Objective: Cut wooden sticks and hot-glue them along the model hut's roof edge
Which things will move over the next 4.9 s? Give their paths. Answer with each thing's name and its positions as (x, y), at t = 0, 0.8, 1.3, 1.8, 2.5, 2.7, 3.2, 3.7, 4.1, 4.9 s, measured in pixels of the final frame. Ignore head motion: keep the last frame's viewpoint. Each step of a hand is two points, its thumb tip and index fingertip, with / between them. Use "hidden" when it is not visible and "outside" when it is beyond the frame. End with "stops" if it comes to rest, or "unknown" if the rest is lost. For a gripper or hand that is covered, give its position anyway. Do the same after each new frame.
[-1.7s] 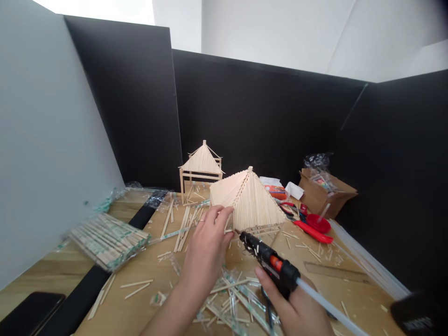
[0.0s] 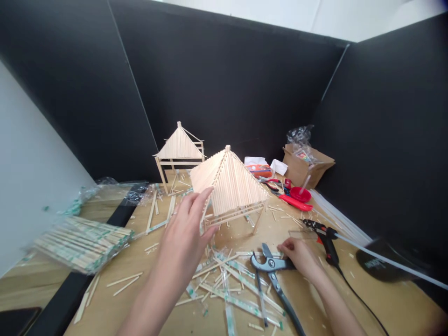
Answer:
black and clear pen: (261, 296) (261, 296) (261, 296) (261, 296) (261, 296) (261, 296) (261, 296) (261, 296) (261, 296) (253, 288)
thin wooden stick: hidden (289, 245) (266, 241) (220, 233) (214, 228) stops
left hand: (210, 222)/(212, 189) (207, 224)/(209, 196) (196, 217)/(199, 223) (210, 209)/(208, 214) (207, 203)/(200, 182) (209, 204)/(203, 185) (209, 204)/(205, 185) (209, 203)/(205, 186) (211, 203)/(206, 186) (213, 202)/(206, 186)
right hand: (278, 244)/(283, 251) (292, 235)/(290, 236) unknown

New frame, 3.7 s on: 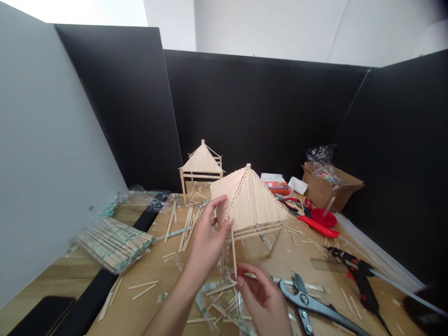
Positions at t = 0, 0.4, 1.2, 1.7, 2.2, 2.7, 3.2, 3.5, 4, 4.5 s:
black and clear pen: (279, 315) (279, 315) (274, 316) (284, 245) (262, 256) (263, 256) (264, 255) (265, 257) (269, 256) (276, 254)
right hand: (240, 277)/(237, 269) (313, 288)/(309, 288) (277, 305)/(270, 308) (259, 240)/(252, 236) (243, 241)/(243, 244) stops

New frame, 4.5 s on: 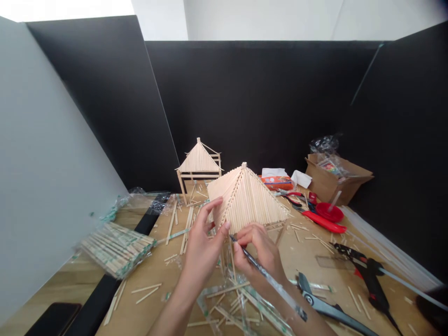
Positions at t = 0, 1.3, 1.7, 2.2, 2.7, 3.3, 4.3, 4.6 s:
gray-handled cutting pliers: (311, 300) (311, 300) (311, 300) (311, 300) (331, 301) (303, 273) (311, 280) (308, 311)
black and clear pen: (267, 276) (324, 303) (337, 305) (316, 228) stops
thin wooden stick: (232, 253) (247, 248) (263, 277) (281, 233) (282, 242) (306, 269) (312, 274) (300, 283)
left hand: (227, 220)/(223, 203) (234, 264)/(224, 238) (269, 276)/(264, 281) (282, 235)/(282, 245) (269, 247)/(275, 246) (276, 265)/(291, 275) (296, 271)/(298, 289) (303, 289)/(297, 303)
right hand: (241, 243)/(240, 249) (253, 277)/(257, 295) (293, 284)/(286, 284) outside/(331, 306) (351, 333)/(327, 291) (313, 279)/(300, 246) (319, 284)/(309, 267) (319, 326)/outside

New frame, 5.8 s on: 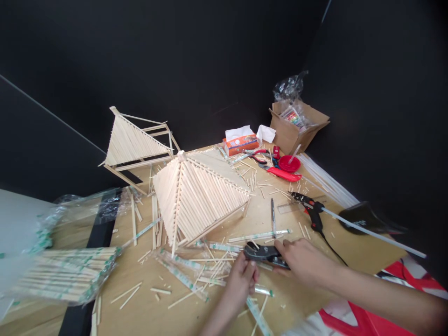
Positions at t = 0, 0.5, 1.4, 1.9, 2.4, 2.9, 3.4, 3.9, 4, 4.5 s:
gray-handled cutting pliers: (265, 254) (265, 250) (308, 199) (327, 182) (291, 225) (272, 247) (280, 262) stops
thin wooden stick: hidden hidden hidden hidden hidden hidden hidden (249, 242) (246, 249) (216, 268)
left hand: (260, 257)/(257, 261) (232, 249)/(237, 236) (247, 244)/(250, 237) (244, 250)/(251, 243) (236, 245)/(236, 238) (234, 250)/(238, 242) (221, 249)/(227, 238) (203, 241)/(228, 233) (212, 248)/(231, 239) (225, 301)/(195, 251)
right hand: (275, 266)/(279, 251) (273, 258)/(279, 246) (323, 201)/(274, 225) (331, 179)/(295, 183) unknown

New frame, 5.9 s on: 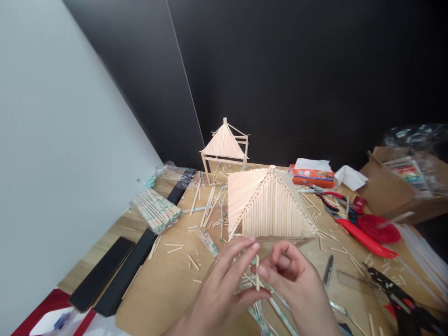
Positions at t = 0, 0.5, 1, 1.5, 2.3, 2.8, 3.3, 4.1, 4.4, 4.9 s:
thin wooden stick: (258, 270) (253, 265) (254, 275) (243, 290) (242, 271) (274, 244) (350, 214) (311, 221) (250, 261) (243, 268)
left hand: (258, 297)/(253, 250) (254, 291)/(250, 246) (162, 224)/(204, 196) (169, 222)/(206, 195) (168, 224)/(216, 198) (173, 220)/(216, 201) (277, 334)/(280, 279) (279, 304)/(279, 303) (254, 279)/(249, 242) (247, 290)/(243, 245)
right hand: (260, 267)/(276, 266) (256, 262)/(271, 258) (253, 269)/(265, 260) (248, 280)/(242, 247) (246, 271)/(244, 247) (278, 240)/(275, 233) (346, 211)/(352, 216) (314, 214)/(310, 215) (253, 250)/(252, 239) (242, 260)/(250, 236)

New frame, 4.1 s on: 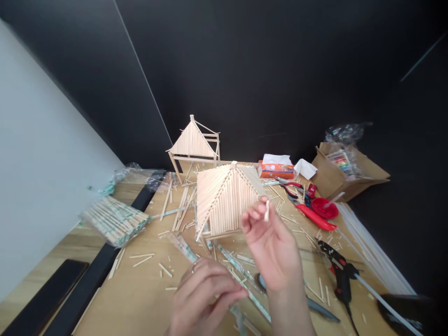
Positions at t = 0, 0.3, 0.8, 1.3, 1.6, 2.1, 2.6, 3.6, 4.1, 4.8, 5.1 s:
gray-handled cutting pliers: (287, 291) (287, 291) (287, 291) (287, 291) (287, 291) (287, 291) (287, 291) (287, 291) (287, 291) (287, 291) (277, 299)
thin wooden stick: (267, 211) (213, 258) (207, 267) (208, 236) (208, 228) (207, 224) (209, 226) (209, 226) (208, 260) (244, 289) (241, 281)
left hand: (241, 293)/(240, 292) (219, 275)/(212, 240) (212, 287)/(206, 244) (202, 249)/(205, 226) (200, 237)/(209, 216) (200, 238)/(204, 214) (202, 236)/(207, 218) (203, 236)/(207, 220) (196, 265)/(199, 250) (243, 296)/(248, 298) (242, 287)/(243, 288)
right hand: (268, 204)/(266, 205) (213, 248)/(215, 236) (204, 259)/(216, 234) (222, 239)/(230, 229) (221, 244)/(211, 237) (215, 240)/(206, 231) (221, 247)/(212, 237) (222, 246)/(209, 233) (217, 277)/(202, 270) (262, 319)/(276, 280) (301, 324)/(294, 285)

